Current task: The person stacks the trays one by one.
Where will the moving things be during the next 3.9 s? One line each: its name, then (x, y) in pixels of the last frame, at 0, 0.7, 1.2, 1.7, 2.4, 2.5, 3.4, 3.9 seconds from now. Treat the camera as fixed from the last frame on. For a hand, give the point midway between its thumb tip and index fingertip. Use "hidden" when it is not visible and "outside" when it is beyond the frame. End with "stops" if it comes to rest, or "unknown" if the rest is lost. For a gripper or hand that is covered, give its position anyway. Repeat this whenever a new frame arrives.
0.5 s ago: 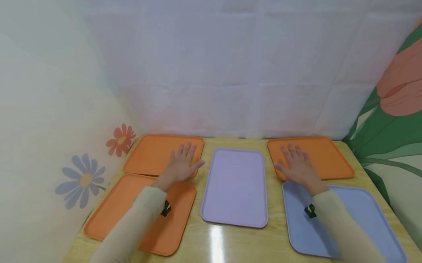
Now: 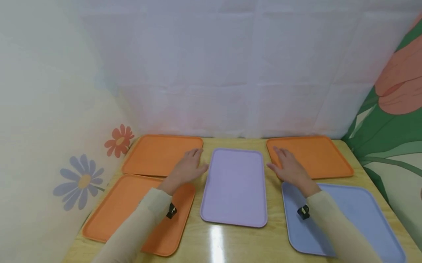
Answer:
left hand: (192, 156) (195, 168) (196, 171) (195, 174) stops
right hand: (257, 154) (253, 163) (249, 171) (248, 177) (254, 169) (256, 168) (301, 175) (326, 183)

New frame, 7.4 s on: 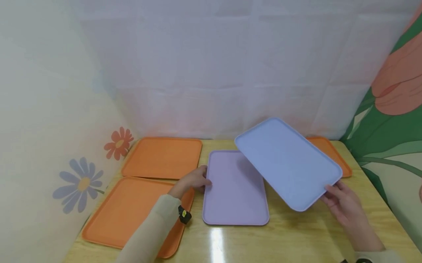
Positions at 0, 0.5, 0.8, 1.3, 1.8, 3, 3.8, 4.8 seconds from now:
blue tray: (288, 161) (270, 155) (264, 155) (256, 156) (249, 156) (240, 173) (238, 177) (236, 181)
left hand: (197, 175) (209, 161) (210, 156) (213, 157) (205, 156) (197, 162) (196, 167) (195, 172)
right hand: (311, 176) (285, 177) (279, 176) (270, 177) (261, 179) (256, 158) (252, 163) (248, 168)

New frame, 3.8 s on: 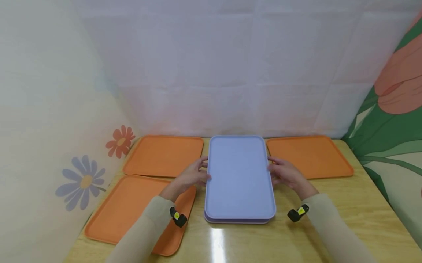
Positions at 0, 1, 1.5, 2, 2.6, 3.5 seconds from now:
blue tray: (239, 175) (237, 180) (237, 182) stops
left hand: (198, 165) (196, 170) stops
right hand: (253, 162) (249, 166) (249, 169) (249, 171) (250, 171) (279, 161)

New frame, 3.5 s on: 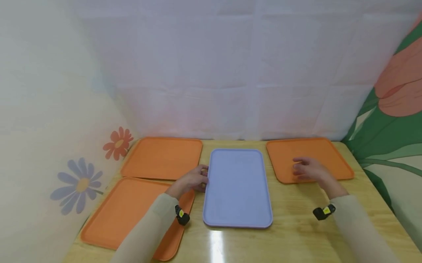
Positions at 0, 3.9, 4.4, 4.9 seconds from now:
orange tray: (309, 156) hidden hidden (270, 165)
left hand: (196, 174) (195, 174) (195, 168) (200, 159)

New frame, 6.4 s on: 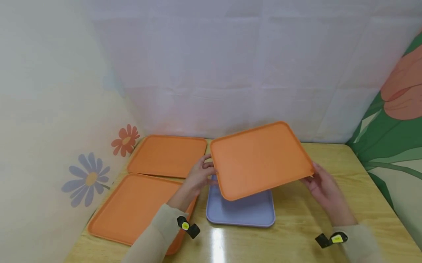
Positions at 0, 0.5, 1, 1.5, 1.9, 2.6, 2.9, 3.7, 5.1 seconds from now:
orange tray: (260, 159) (253, 150) (251, 150) (251, 155) (247, 168) (244, 180) (245, 180) (242, 179) (240, 184)
left hand: (202, 161) (201, 160) (201, 162) (200, 166) (198, 163) (199, 167) (200, 167) (200, 166) (199, 171)

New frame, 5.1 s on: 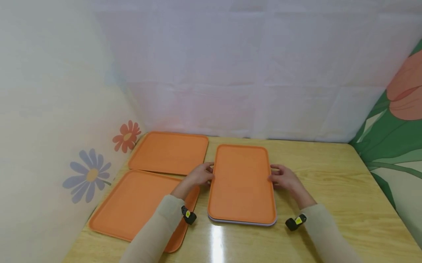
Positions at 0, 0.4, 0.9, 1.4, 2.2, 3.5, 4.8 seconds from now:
orange tray: (146, 208) (146, 208) (146, 208) (146, 208) (146, 208) (146, 208) (153, 213)
left hand: (201, 169) (198, 167) (174, 165) (150, 166) (127, 164) (119, 173) (116, 178)

